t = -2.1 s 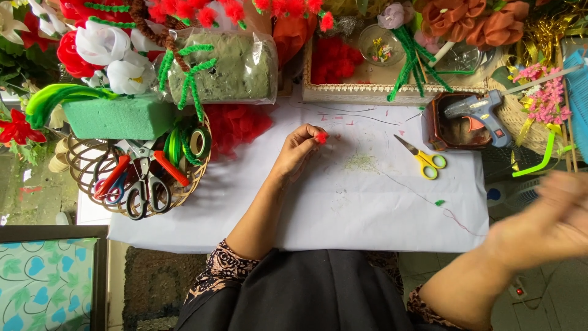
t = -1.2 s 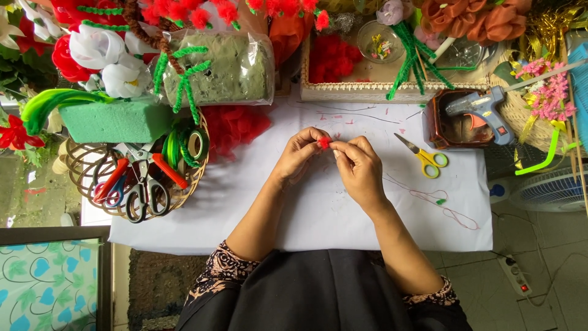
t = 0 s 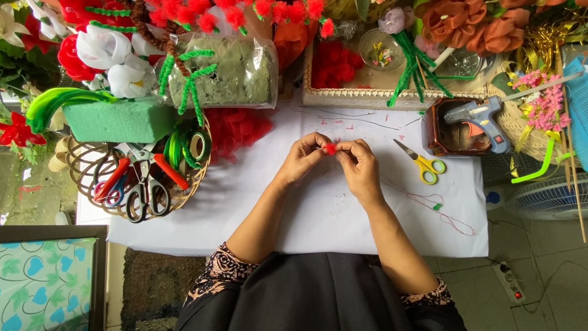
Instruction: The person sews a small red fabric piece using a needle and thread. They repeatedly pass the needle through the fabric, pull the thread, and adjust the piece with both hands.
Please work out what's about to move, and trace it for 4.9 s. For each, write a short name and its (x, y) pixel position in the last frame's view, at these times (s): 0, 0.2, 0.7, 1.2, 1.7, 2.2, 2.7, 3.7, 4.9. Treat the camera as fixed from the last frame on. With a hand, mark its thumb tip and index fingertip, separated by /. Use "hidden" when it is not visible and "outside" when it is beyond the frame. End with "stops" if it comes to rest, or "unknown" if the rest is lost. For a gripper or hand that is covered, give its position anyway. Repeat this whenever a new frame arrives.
small red fabric piece: (331, 148) (332, 148) (333, 148) (331, 148) (326, 142) (321, 138) stops
needle with red thread: (424, 201) (425, 201) (425, 201) (423, 201) (421, 208) (464, 193) (446, 198) (391, 214) (311, 266)
left hand: (332, 151)/(329, 151) (331, 149)/(329, 150) (335, 151)/(332, 152) (332, 150)/(328, 151) (332, 151)/(327, 152) (318, 140)/(315, 144) (319, 140)/(318, 143) (321, 141)/(319, 146) (316, 137)/(313, 142)
right hand: (338, 150)/(336, 149) (338, 148)/(337, 148) (338, 149)/(337, 148) (345, 147)/(347, 139) (328, 152)/(326, 158) outside unknown

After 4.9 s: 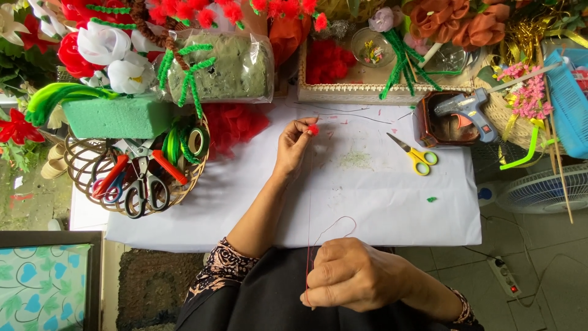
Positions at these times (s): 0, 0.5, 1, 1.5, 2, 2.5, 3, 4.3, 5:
small red fabric piece: (313, 130) (314, 130) (319, 132) (321, 134) (322, 134) (323, 136) (325, 136) (323, 135) (331, 147)
needle with red thread: (310, 244) (327, 246) stops
left hand: (311, 130)/(308, 135) (312, 130)/(310, 134) (318, 135)/(315, 136) (319, 137)/(317, 137) (320, 138)/(318, 137) (321, 139)/(320, 138) (320, 139)/(319, 140) (323, 138)/(321, 138) (331, 150)/(329, 149)
right hand: (312, 298)/(303, 298) (355, 272)/(352, 247) (371, 151)/(373, 136) (330, 143)/(327, 142) (329, 142)/(327, 140) (328, 143)/(327, 142) (328, 144)/(328, 144) (325, 142)/(331, 135) (337, 138)/(336, 137)

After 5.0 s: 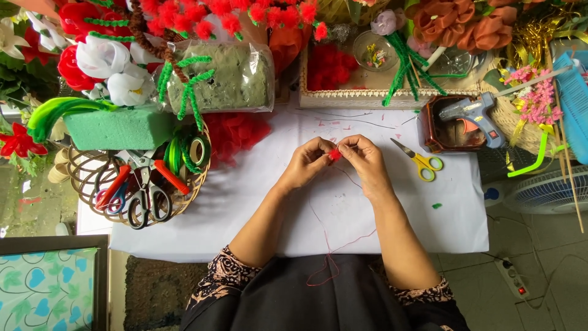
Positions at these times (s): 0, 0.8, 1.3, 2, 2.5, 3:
small red fabric piece: (334, 154) (324, 148) (321, 144) (322, 143) (320, 145) (315, 143)
needle with red thread: (330, 253) (329, 249) (428, 184) (391, 201) (370, 191) (394, 185)
left hand: (334, 157)/(332, 156) (324, 150)/(320, 150) (318, 146)/(313, 147) (319, 147)/(316, 146) (318, 147)/(315, 146) (313, 145)/(308, 147)
right hand: (340, 145)/(339, 144) (399, 138)/(398, 143) outside (459, 176)/(459, 165) (354, 138)/(355, 143) (454, 160)/(452, 166)

